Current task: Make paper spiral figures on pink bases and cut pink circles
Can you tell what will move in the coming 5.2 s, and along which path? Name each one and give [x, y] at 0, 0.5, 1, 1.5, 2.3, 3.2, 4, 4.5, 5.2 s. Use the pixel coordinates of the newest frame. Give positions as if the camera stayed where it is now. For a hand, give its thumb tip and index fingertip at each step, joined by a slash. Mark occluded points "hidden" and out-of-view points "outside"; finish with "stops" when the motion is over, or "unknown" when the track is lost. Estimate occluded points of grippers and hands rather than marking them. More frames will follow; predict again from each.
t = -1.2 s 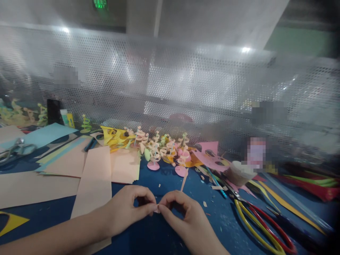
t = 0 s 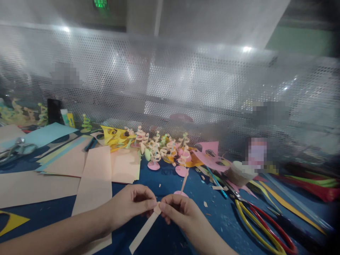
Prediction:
peach paper strip for a folded star: [147, 226] [147, 222] [154, 199] [158, 194] [160, 196] [155, 214] [160, 203] [158, 207] [162, 204]
left hand: [161, 204]/[157, 210] [161, 202]/[158, 214] [161, 204]/[160, 211] [161, 210]/[161, 214] [156, 211]/[158, 222] [161, 202]/[158, 216] [157, 206]/[160, 215] [155, 211]/[159, 217] [159, 207]/[160, 207]
right hand: [158, 203]/[158, 213] [161, 203]/[158, 200] [162, 208]/[159, 209] [159, 203]/[163, 204] [162, 207]/[157, 210] [161, 204]/[159, 199] [158, 205]/[163, 206] [160, 204]/[160, 207] [165, 203]/[165, 206]

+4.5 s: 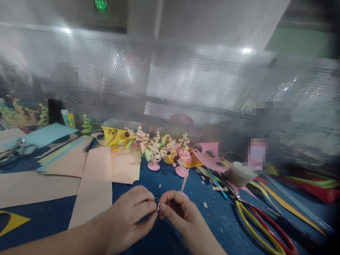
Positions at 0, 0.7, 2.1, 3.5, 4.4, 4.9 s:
left hand: [154, 211]/[159, 217] [159, 207]/[160, 207] [158, 207]/[160, 207] [158, 207]/[155, 205] [157, 208]/[157, 206] [157, 206]/[158, 208]
right hand: [160, 204]/[160, 208] [165, 203]/[165, 206] [159, 208]/[161, 197] [159, 203]/[161, 209] [157, 208]/[163, 212] [157, 203]/[160, 212]

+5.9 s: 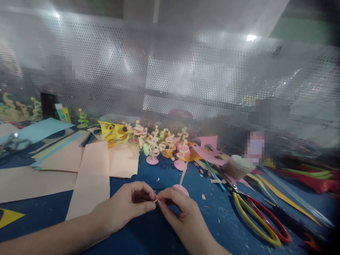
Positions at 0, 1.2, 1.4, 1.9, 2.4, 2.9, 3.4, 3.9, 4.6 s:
left hand: [157, 205]/[155, 201] [152, 208]/[156, 205] [155, 205]/[156, 205] [156, 193]/[155, 197] [157, 198]/[154, 193] [157, 200]/[153, 199] [159, 208]/[153, 205] [160, 204]/[155, 199] [160, 220]/[158, 205]
right hand: [161, 201]/[155, 205] [152, 204]/[159, 209] [153, 204]/[159, 210] [161, 202]/[155, 206] [160, 204]/[157, 206] [162, 205]/[157, 209] [164, 211]/[158, 214] [167, 205]/[163, 208] [167, 209]/[163, 214]

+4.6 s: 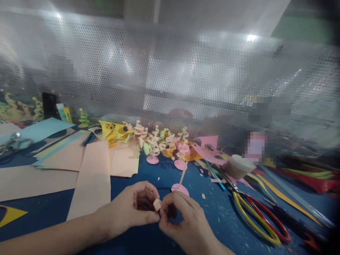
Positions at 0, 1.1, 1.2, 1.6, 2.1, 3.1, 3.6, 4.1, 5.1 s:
peach paper strip for a folded star: [157, 205] [156, 204] [157, 205] [156, 202] [154, 198] [156, 201] [157, 198] [158, 205] [156, 198]
left hand: [160, 218]/[158, 204] [158, 212]/[160, 203] [159, 215]/[161, 207] [157, 210]/[159, 201] [157, 206]/[160, 195] [157, 209]/[158, 202] [159, 204]/[162, 200] [158, 210]/[163, 206] [157, 203]/[159, 199]
right hand: [167, 208]/[163, 213] [169, 206]/[163, 210] [170, 208]/[163, 212] [167, 205]/[161, 208] [165, 203]/[160, 207] [166, 203]/[161, 210] [166, 202]/[162, 207] [168, 208]/[163, 213] [166, 202]/[161, 206]

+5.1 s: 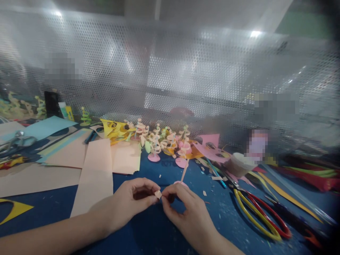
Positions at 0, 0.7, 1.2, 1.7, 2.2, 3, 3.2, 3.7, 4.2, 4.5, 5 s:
peach paper strip for a folded star: [158, 194] [159, 197] [156, 197] [158, 195] [160, 204] [157, 195] [157, 192] [158, 197] [159, 197] [159, 194] [158, 193]
left hand: [159, 199]/[161, 195] [159, 199]/[162, 197] [160, 202]/[160, 198] [159, 200]/[158, 195] [162, 208]/[163, 202] [158, 199]/[161, 196] [158, 196]/[158, 185] [158, 198]/[159, 195] [158, 199]/[159, 197] [159, 197]/[160, 195] [159, 198]/[158, 194]
right hand: [168, 197]/[163, 201] [168, 199]/[164, 204] [167, 201]/[162, 206] [166, 197]/[162, 201] [172, 204]/[165, 210] [167, 199]/[161, 202] [168, 194]/[163, 194] [167, 198]/[163, 202] [168, 198]/[163, 204] [168, 197]/[161, 198] [167, 196]/[162, 200]

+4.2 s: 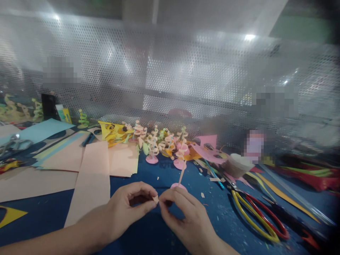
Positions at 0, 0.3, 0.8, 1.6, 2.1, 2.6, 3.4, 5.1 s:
peach paper strip for a folded star: [156, 200] [156, 197] [156, 197] [157, 204] [156, 202] [156, 193] [190, 210] [190, 210]
pink round base with upright stick: [180, 181] [180, 181] [180, 181] [180, 181] [180, 181] [180, 181] [179, 181] [176, 190]
blue hot glue gun: [294, 222] [294, 222] [294, 222] [294, 222] [294, 222] [294, 222] [294, 222] [240, 177]
left hand: [155, 203]/[156, 200] [156, 200]/[157, 198] [156, 201]/[155, 197] [153, 205]/[156, 207] [155, 199]/[156, 201] [158, 194]/[155, 190] [193, 166]/[190, 169] [181, 164]/[182, 168]
right hand: [166, 202]/[160, 207] [165, 200]/[159, 202] [164, 200]/[159, 204] [167, 204]/[159, 209] [166, 203]/[160, 207] [159, 199]/[156, 196] [202, 206]/[193, 200] [237, 188]/[221, 185]

